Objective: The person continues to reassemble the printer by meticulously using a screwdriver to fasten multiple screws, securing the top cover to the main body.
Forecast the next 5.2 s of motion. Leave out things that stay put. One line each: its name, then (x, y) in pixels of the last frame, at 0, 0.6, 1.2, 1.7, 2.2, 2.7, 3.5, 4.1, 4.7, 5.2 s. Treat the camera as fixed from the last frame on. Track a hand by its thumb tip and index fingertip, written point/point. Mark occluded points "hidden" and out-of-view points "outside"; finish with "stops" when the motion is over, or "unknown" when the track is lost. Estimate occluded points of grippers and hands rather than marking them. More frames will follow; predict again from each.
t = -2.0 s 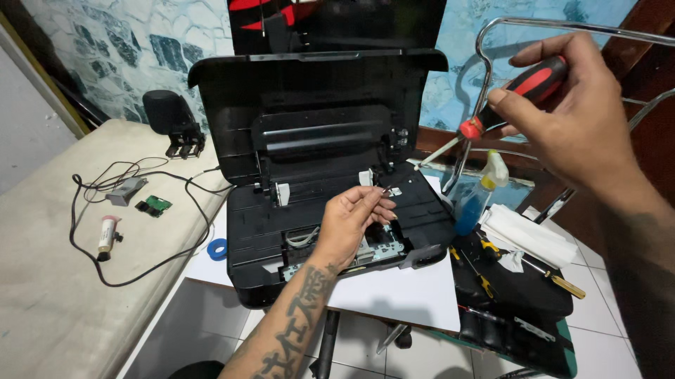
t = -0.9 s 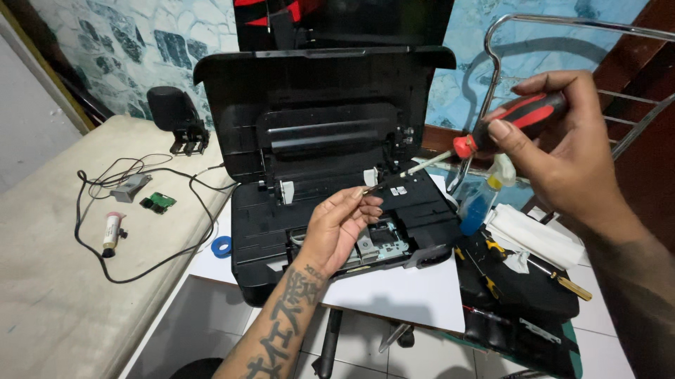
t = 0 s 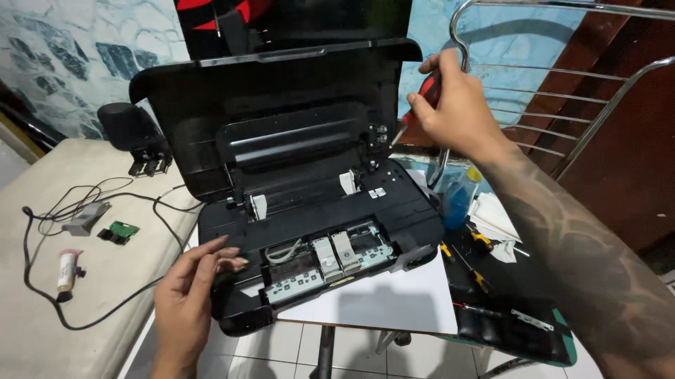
red and black screwdriver: (409, 118) (395, 131) (381, 130) (381, 127) (382, 126) (382, 127) (382, 129) (392, 125) (415, 112) (371, 140)
left hand: (209, 258)/(225, 241) (211, 257)/(222, 241) (210, 257)/(223, 240) (211, 259)/(220, 243) (213, 258)/(223, 242) (175, 238)/(167, 223) (217, 210)/(224, 213) (214, 208)/(219, 213) (290, 208)/(283, 185) (307, 209)/(300, 201)
right hand: (411, 97)/(425, 72) (393, 113)/(406, 91) (374, 113)/(391, 93) (372, 101)/(394, 84) (360, 104)/(393, 88) (368, 99)/(395, 74) (363, 103)/(399, 90) (392, 116)/(397, 98) (429, 95)/(440, 58) (390, 119)/(399, 75)

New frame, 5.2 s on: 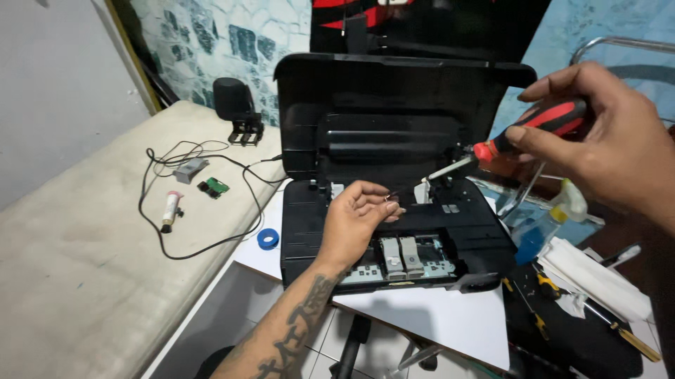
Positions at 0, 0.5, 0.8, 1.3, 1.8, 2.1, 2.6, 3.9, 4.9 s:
red and black screwdriver: (484, 152) (457, 155) (452, 155) (452, 156) (455, 165) (456, 168) (454, 166) (419, 160) (321, 132)
small metal screw: (387, 197) (361, 197) (355, 199) (352, 203) (351, 207) (350, 206) (351, 207) (343, 209) hidden
left hand: (394, 204)/(388, 195) (357, 204)/(361, 196) (353, 206)/(353, 194) (349, 209)/(352, 200) (349, 211)/(352, 202) (349, 210)/(351, 201) (348, 211)/(351, 201) (338, 215)/(344, 201) (259, 175)/(273, 169)
right hand: (513, 136)/(532, 96) (486, 136)/(505, 101) (479, 137)/(499, 100) (476, 133)/(493, 108) (476, 140)/(486, 135) (478, 143)/(486, 138) (476, 142)/(488, 133) (449, 152)/(464, 102) (325, 111)/(325, 81)

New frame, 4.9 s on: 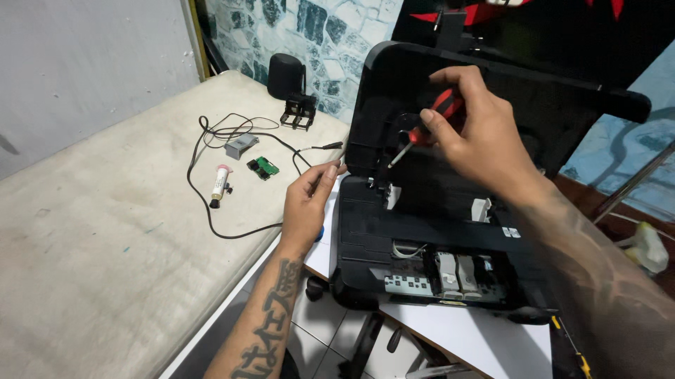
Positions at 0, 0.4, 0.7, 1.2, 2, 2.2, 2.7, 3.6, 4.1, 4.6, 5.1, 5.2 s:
red and black screwdriver: (417, 136) (407, 143) (404, 145) (402, 146) (403, 147) (404, 145) (426, 136) (517, 157) (507, 180) (490, 177) (427, 157) (420, 156)
left hand: (333, 170)/(343, 165) (333, 169)/(342, 164) (335, 169)/(341, 163) (334, 169)/(342, 165) (338, 171)/(344, 166) (349, 180)/(340, 171) (365, 167)/(368, 167) (355, 152)/(339, 176) (358, 152)/(343, 176) (352, 158)/(365, 160) (348, 194)/(336, 183) (348, 208)/(330, 196)
right hand: (428, 114)/(434, 82) (412, 124)/(417, 94) (412, 126)/(416, 95) (410, 126)/(414, 96) (410, 127)/(414, 96) (412, 125)/(414, 93) (438, 117)/(448, 83) (558, 137)/(600, 99) (550, 171)/(592, 130) (524, 167)/(555, 130) (440, 140)/(454, 108) (432, 140)/(444, 108)

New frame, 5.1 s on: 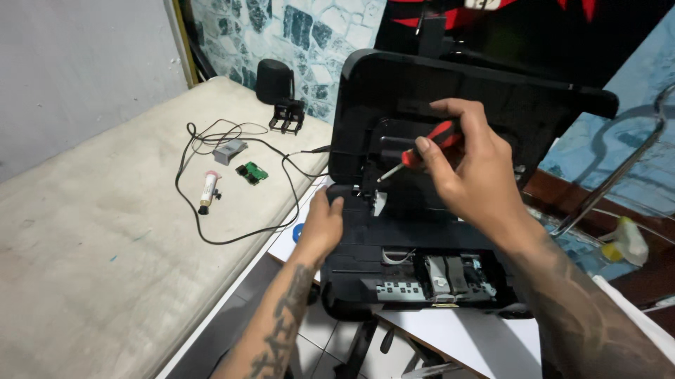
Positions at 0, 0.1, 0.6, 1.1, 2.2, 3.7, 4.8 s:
red and black screwdriver: (410, 159) (404, 158) (387, 160) (384, 160) (394, 149) (385, 159) (375, 151)
left hand: (338, 197)/(326, 187) (338, 211)/(320, 199) (336, 232)/(335, 223) (338, 233)/(346, 230) (337, 233)/(331, 226) (337, 232)/(341, 225) (338, 235)/(347, 228)
right hand: (422, 142)/(434, 110) (415, 143)/(425, 111) (393, 144)/(401, 114) (388, 144)/(393, 114) (401, 130)/(408, 99) (388, 142)/(395, 112) (361, 143)/(374, 119)

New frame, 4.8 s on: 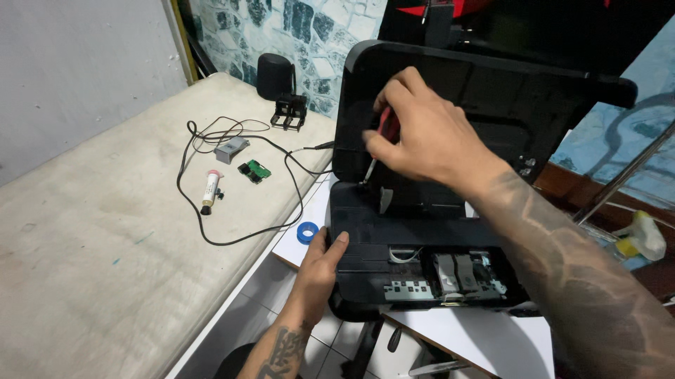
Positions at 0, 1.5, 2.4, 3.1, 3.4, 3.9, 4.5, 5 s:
red and black screwdriver: (381, 145) (386, 150) (389, 153) (389, 153) (404, 140) (432, 133) (440, 142) (428, 159)
left hand: (344, 233)/(352, 226) (342, 231)/(331, 225) (343, 232)/(340, 223) (344, 233)/(350, 225) (341, 230)/(320, 224) (359, 205)/(356, 181) (369, 197)/(372, 194) (366, 206)/(367, 209)
right hand: (366, 137)/(380, 112) (385, 135)/(397, 107) (389, 135)/(398, 111) (386, 136)/(397, 110) (406, 121)/(420, 93) (443, 111)/(466, 74) (458, 119)/(481, 86) (439, 152)/(450, 108)

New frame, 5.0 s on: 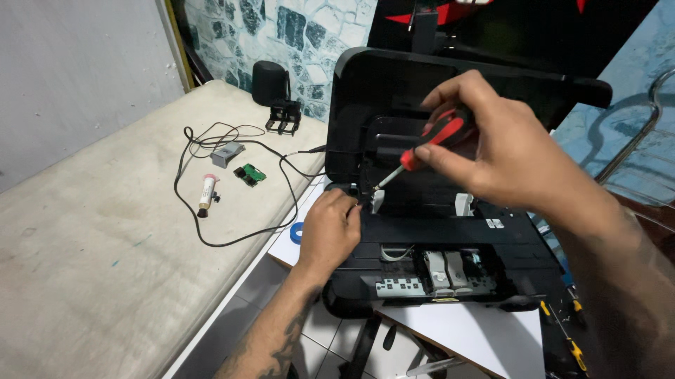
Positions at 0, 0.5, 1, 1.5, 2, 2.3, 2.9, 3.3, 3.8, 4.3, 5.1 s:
red and black screwdriver: (410, 160) (413, 149) (390, 146) (377, 154) (378, 155) (378, 154) (371, 157) (376, 153) (379, 154) (379, 157) (366, 163)
left hand: (357, 207)/(358, 210) (367, 209)/(356, 187) (358, 217)/(343, 190) stops
right hand: (419, 153)/(429, 112) (422, 136)/(440, 89) (393, 134)/(402, 97) (381, 143)/(386, 104) (382, 142)/(386, 102) (383, 144)/(386, 105) (357, 130)/(383, 121) (362, 144)/(381, 117) (380, 143)/(392, 110) (378, 155)/(388, 120) (354, 148)/(375, 127)

